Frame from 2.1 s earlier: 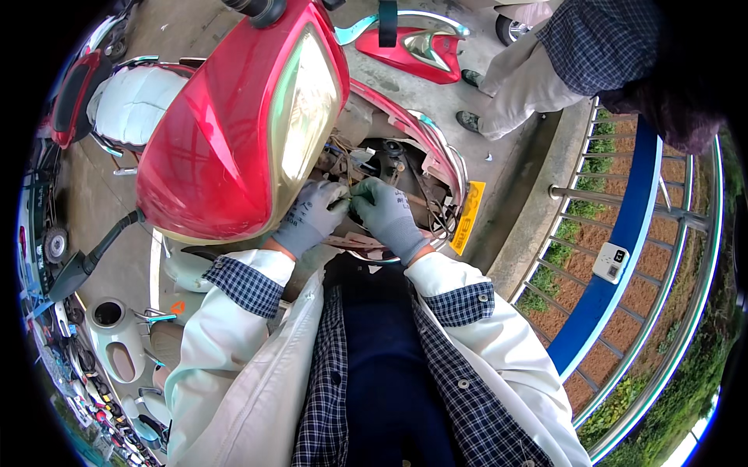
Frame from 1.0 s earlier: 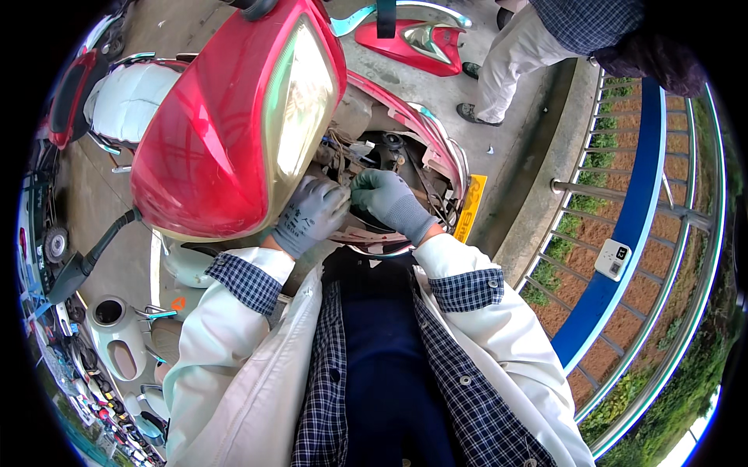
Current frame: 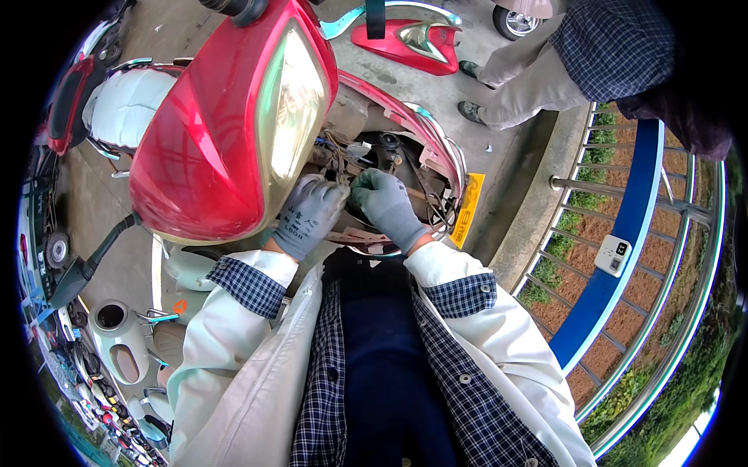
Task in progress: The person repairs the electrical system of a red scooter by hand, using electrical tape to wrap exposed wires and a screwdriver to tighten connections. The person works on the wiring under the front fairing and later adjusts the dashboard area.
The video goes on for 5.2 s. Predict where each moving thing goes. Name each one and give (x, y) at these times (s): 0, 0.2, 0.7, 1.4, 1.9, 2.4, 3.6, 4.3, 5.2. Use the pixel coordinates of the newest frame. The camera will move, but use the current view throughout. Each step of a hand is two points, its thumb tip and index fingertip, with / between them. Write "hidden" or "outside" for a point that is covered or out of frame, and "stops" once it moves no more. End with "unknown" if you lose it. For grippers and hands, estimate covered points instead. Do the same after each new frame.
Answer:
black electrical tape roll: (375, 19) (375, 19) (375, 19) (375, 19) (375, 19) (375, 19) (388, 16) (404, 271) (376, 282)
thin yellow wire: (348, 187) (347, 187) (346, 199) (348, 203) (340, 205) hidden hidden hidden hidden
left hand: (340, 201)/(345, 188) (336, 195)/(339, 182) (335, 204)/(337, 191) (341, 208)/(339, 207) (338, 215)/(334, 212) (324, 197)/(322, 186) (357, 199)/(367, 204) (424, 289)/(396, 235) (430, 311)/(389, 261)
right hand: (355, 192)/(357, 192) (358, 193)/(356, 190) (359, 200)/(355, 192) (360, 202)/(356, 198) (356, 221)/(349, 212) (352, 210)/(350, 209) (393, 39)/outside (403, 286)/(405, 222) (407, 303)/(405, 279)

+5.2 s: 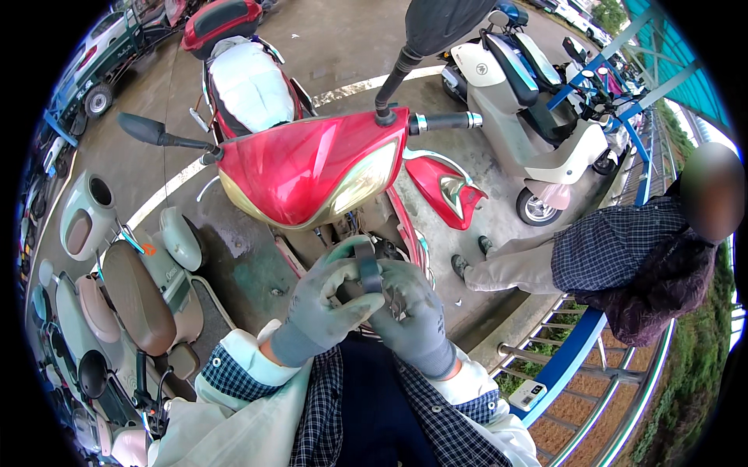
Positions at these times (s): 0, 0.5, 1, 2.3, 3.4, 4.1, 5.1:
black electrical tape roll: (368, 267) (365, 276) (374, 289) (373, 301) (389, 343) (386, 328) (381, 316)
left hand: (382, 306)/(373, 272) (371, 313)/(370, 283) (378, 327)/(375, 296) (376, 333)/(377, 314) (380, 372)/(386, 345) (381, 360)/(383, 336) (377, 348)/(377, 326)
right hand: (367, 306)/(379, 281) (397, 300)/(406, 270) (401, 299)/(405, 278) (406, 305)/(405, 292) (416, 347)/(417, 337) (415, 345)/(418, 336) (412, 334)/(411, 322)

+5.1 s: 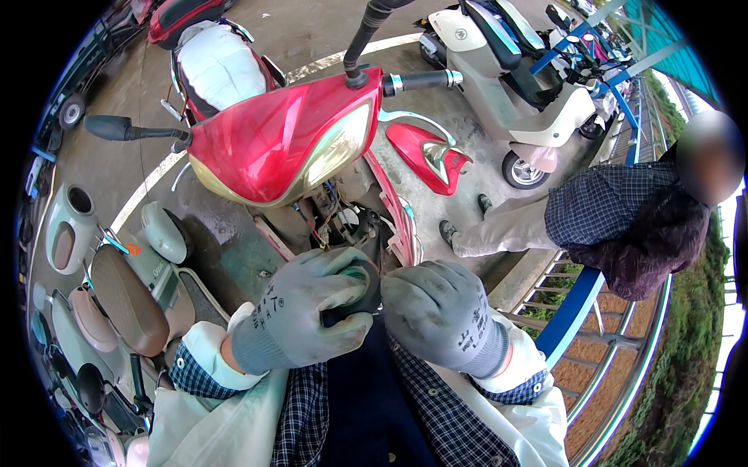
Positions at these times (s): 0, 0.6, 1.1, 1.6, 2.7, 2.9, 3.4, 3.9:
black electrical tape roll: (356, 287) (327, 205) (203, 179) (331, 267) (341, 286) stops
gray work glove: hidden (402, 286) (311, 283) hidden hidden hidden hidden hidden
left hand: (357, 323)/(355, 298) (333, 234)/(349, 217) (223, 201)/(229, 197) (332, 322)/(328, 286) (347, 333)/(340, 310) (347, 333)/(342, 310) (349, 334)/(348, 311) (348, 332)/(348, 312)
right hand: (394, 304)/(391, 291) (396, 256)/(358, 248) (486, 298)/(467, 289) (368, 283)/(362, 259) (380, 292)/(374, 275) (378, 290)/(372, 273) (385, 289)/(379, 275) (382, 291)/(376, 277)

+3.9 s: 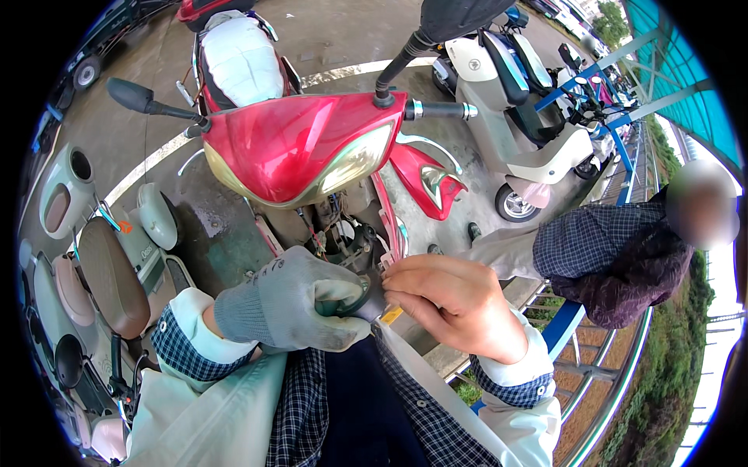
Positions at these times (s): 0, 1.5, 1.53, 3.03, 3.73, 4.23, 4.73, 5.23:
black electrical tape roll: (360, 297) (371, 306) (371, 306) (363, 310) (365, 305) (370, 305) (367, 299) (385, 268)
gray work glove: hidden hidden hidden (272, 336) (273, 334) (277, 332) (295, 328) (311, 323)
left hand: (360, 335)/(359, 318) (376, 352)/(335, 325) (376, 351)/(337, 325) (362, 341)/(347, 324) (359, 341)/(353, 321) (361, 338)/(328, 311) (358, 340)/(338, 316) (368, 309)/(372, 285)
right hand: (396, 300)/(393, 287) (409, 315)/(410, 302) (409, 316)/(410, 302) (401, 320)/(398, 302) (402, 314)/(401, 297) (407, 305)/(412, 295) (403, 301)/(405, 292) (469, 255)/(432, 250)

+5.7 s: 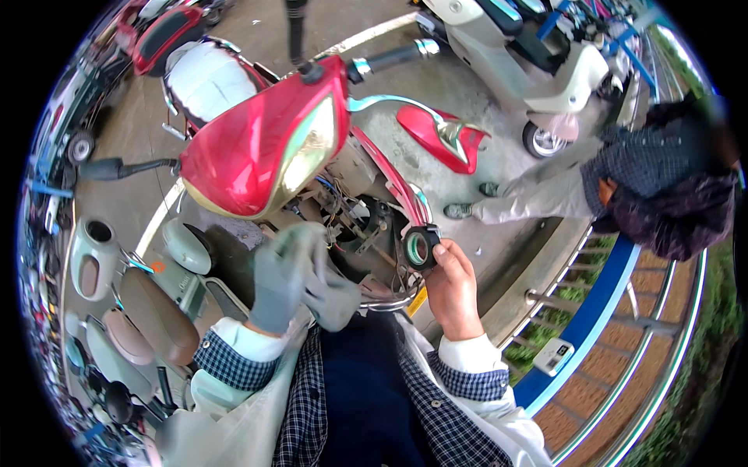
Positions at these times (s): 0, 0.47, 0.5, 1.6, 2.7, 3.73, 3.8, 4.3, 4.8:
black electrical tape roll: (421, 248) (399, 252) (398, 254) (449, 174) (335, 268) (345, 300) (346, 296) (313, 273) (305, 301)
gray work glove: (331, 292) (337, 276) (329, 282) (418, 228) (405, 281) stops
left hand: (320, 244)/(324, 230) (313, 248)/(311, 241) (308, 256)/(305, 249) (330, 219)/(339, 212) (320, 276)/(330, 272) (327, 315)/(321, 309) (329, 314)/(318, 306) (303, 260)/(299, 279) (283, 317)/(298, 302)
right hand: (441, 246)/(426, 244) (410, 247)/(400, 252) (408, 248)/(399, 255) (442, 194)/(446, 194) (406, 258)/(414, 245) (413, 300)/(419, 291) (415, 302)/(422, 292) (425, 255)/(416, 233) (328, 310)/(324, 303)

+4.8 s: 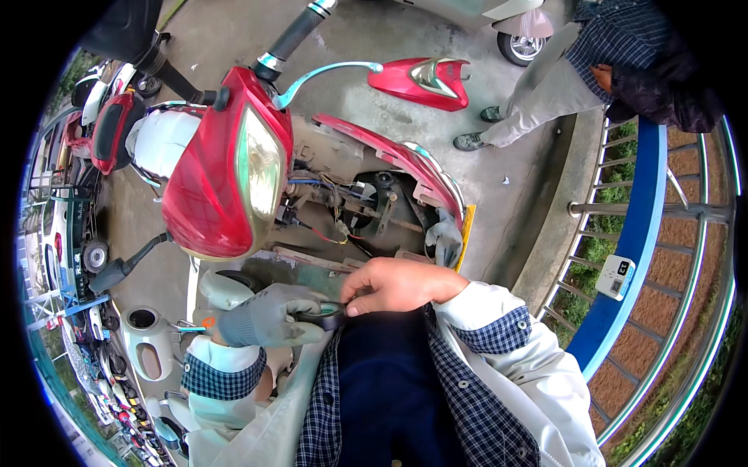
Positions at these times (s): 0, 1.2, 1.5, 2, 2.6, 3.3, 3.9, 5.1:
black electrical tape roll: (323, 315) (439, 227) (444, 236) stops
thin yellow wire: (342, 241) (342, 241) (342, 241) (342, 241) (336, 219) (351, 232) (344, 236) (341, 229)
short strip of black tape: hidden (551, 265) (511, 303) (432, 261) (355, 222) (361, 234) (348, 241) (346, 238)
left hand: (312, 336)/(322, 315) (445, 246)/(439, 231) (439, 258)/(439, 241) (320, 237)/(321, 229) (334, 225)/(337, 221) (347, 241)/(354, 233) (341, 242)/(344, 240) (332, 232)/(327, 230)
right hand: (352, 314)/(348, 306) (569, 253)/(545, 269) (510, 282)/(509, 297) (365, 253)/(365, 261) (363, 218)/(359, 225) (356, 239)/(361, 247) (343, 246)/(353, 254) (351, 239)/(357, 234)

